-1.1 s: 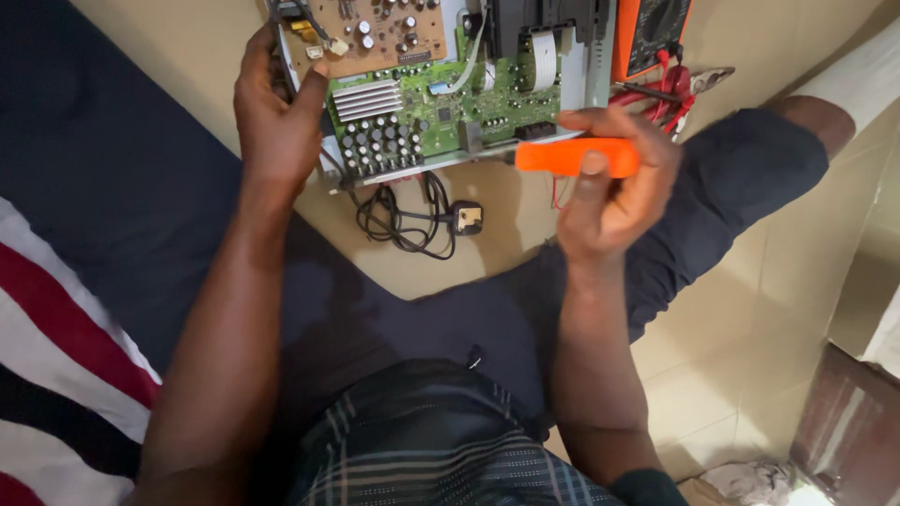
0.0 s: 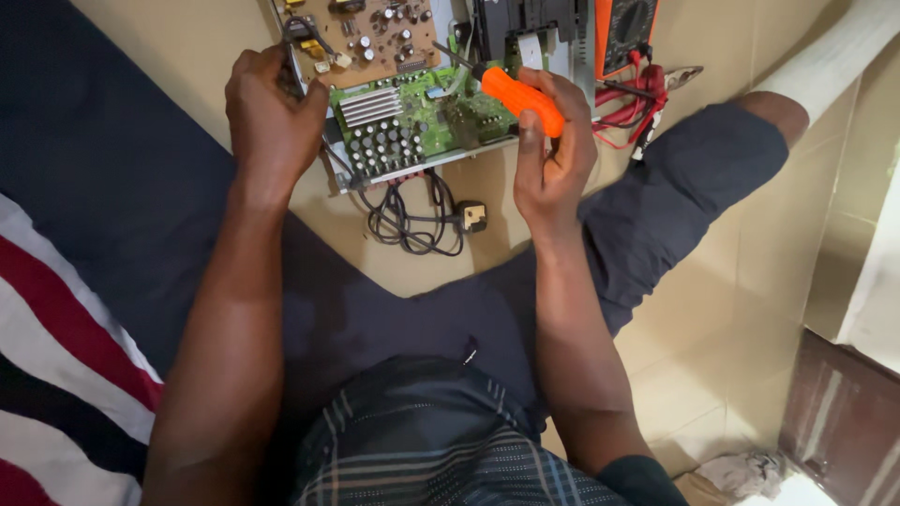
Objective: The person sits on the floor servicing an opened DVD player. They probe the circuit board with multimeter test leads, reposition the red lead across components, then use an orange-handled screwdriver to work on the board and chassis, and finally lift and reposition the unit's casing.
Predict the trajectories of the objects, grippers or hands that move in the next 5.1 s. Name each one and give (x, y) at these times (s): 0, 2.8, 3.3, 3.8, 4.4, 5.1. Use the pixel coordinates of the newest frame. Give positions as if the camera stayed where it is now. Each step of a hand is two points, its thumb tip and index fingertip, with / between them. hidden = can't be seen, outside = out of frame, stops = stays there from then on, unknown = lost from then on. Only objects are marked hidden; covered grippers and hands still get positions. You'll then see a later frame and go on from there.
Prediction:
opened DVD player: (439, 49) hidden hidden (433, 83) (433, 87) (404, 100)
orange-handled screwdriver: (506, 90) (570, 170) (545, 162) (575, 182) (554, 188) (529, 149)
right hand: (529, 112)/(543, 76) (641, 155)/(632, 129) (610, 139)/(601, 120) (594, 124)/(601, 112) (547, 127)/(554, 121) (519, 94)/(529, 63)

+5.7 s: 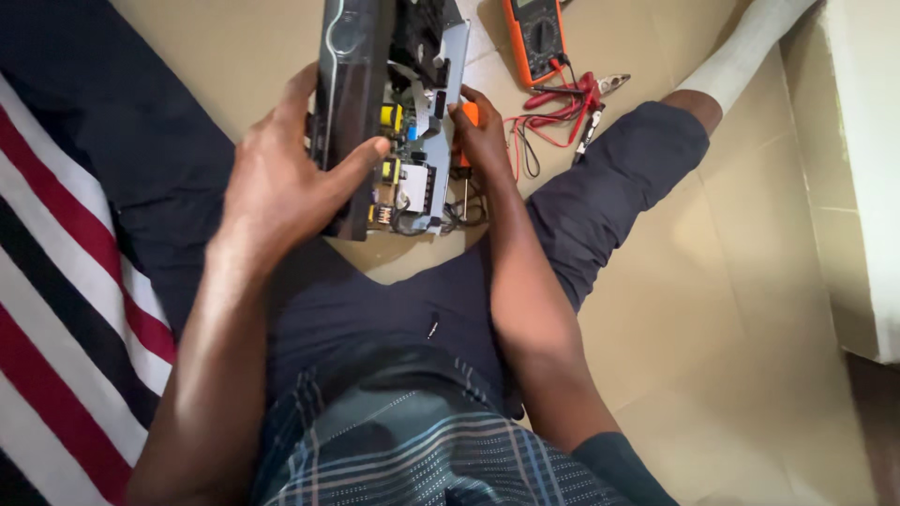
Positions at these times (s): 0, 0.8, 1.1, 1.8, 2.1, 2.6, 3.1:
opened DVD player: (394, 105) (458, 110) (436, 108) (431, 96) (431, 98) (431, 96) (392, 92)
orange-handled screwdriver: (464, 152) (480, 129) (473, 151) (498, 146) (491, 170) (483, 168) (471, 165)
left hand: (383, 145)/(311, 63) (482, 181)/(434, 75) (440, 162)/(398, 82) (411, 142)/(386, 75) (405, 137)/(389, 79) (405, 130)/(385, 71) (362, 165)/(292, 51)
right hand: (448, 103)/(453, 84) (453, 108)/(455, 89) (456, 106)/(464, 93) (445, 72)/(448, 72) (432, 111)/(454, 106) (432, 110)/(453, 103) (418, 108)/(421, 77)

